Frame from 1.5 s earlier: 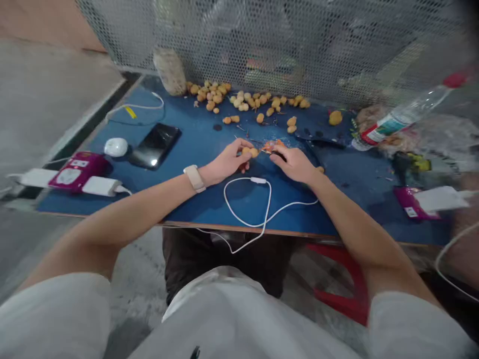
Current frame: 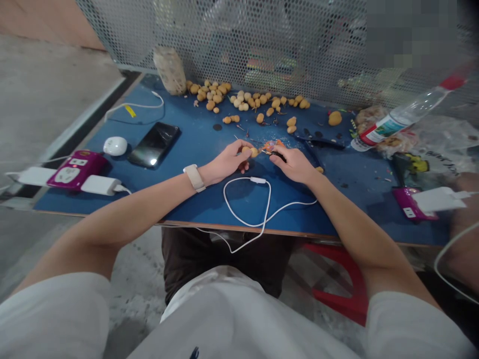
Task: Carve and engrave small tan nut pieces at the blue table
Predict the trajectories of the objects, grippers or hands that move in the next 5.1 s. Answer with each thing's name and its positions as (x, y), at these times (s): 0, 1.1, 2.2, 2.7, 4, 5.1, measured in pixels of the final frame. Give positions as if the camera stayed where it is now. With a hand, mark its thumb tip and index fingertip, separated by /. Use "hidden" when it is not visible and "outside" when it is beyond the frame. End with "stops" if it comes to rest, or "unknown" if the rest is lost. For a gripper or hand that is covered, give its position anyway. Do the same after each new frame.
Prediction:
left hand: (251, 150)/(251, 151) (253, 148)/(251, 152) (253, 145)/(249, 154) (252, 144)/(248, 153) (257, 141)/(247, 155) (258, 141)/(247, 155)

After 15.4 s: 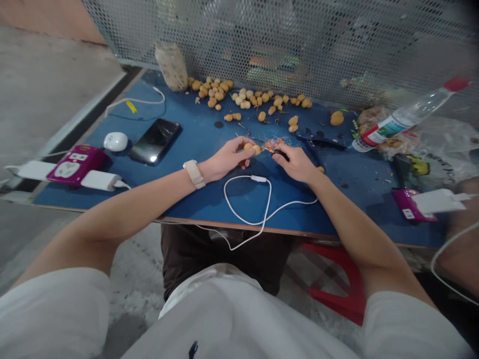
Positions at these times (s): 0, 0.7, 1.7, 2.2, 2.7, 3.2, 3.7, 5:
small tan gourd-shaped nut: (253, 149) (252, 149) (252, 148) (252, 148) (254, 148) (248, 146) (248, 145) (244, 141)
black-handled carving tool: (278, 152) (277, 152) (277, 152) (277, 153) (280, 151) (280, 153) (275, 150) (268, 146)
left hand: (259, 150)/(253, 148) (260, 149)/(253, 148) (259, 150)/(253, 149) (260, 150)/(253, 149) (255, 146)/(249, 148) (251, 154)/(237, 147) (256, 146)/(252, 141) (235, 146)/(245, 142)
right hand: (270, 156)/(268, 158) (270, 155)/(268, 158) (270, 156)/(267, 157) (269, 156)/(267, 157) (272, 153)/(272, 156) (269, 156)/(272, 153) (266, 151)/(266, 148) (256, 145)/(262, 150)

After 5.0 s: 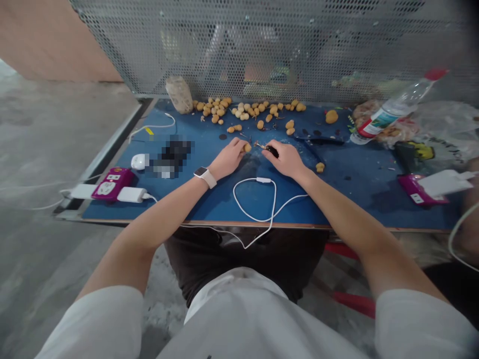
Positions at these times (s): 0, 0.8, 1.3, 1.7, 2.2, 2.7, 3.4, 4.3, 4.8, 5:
small tan gourd-shaped nut: (247, 148) (254, 154) (242, 144) (248, 149) (249, 155) stops
black-handled carving tool: (269, 150) (272, 151) (272, 164) (276, 158) (274, 154) stops
left hand: (239, 153)/(249, 148) (248, 158)/(257, 151) (242, 151)/(244, 149) (247, 156)/(249, 151) (248, 160)/(250, 155) (249, 161)/(251, 155) (248, 163)/(248, 156) (249, 167)/(246, 158) stops
right hand: (259, 149)/(265, 153) (257, 158)/(258, 157) (257, 183)/(263, 174) (255, 170)/(264, 167) (262, 156)/(263, 156) stops

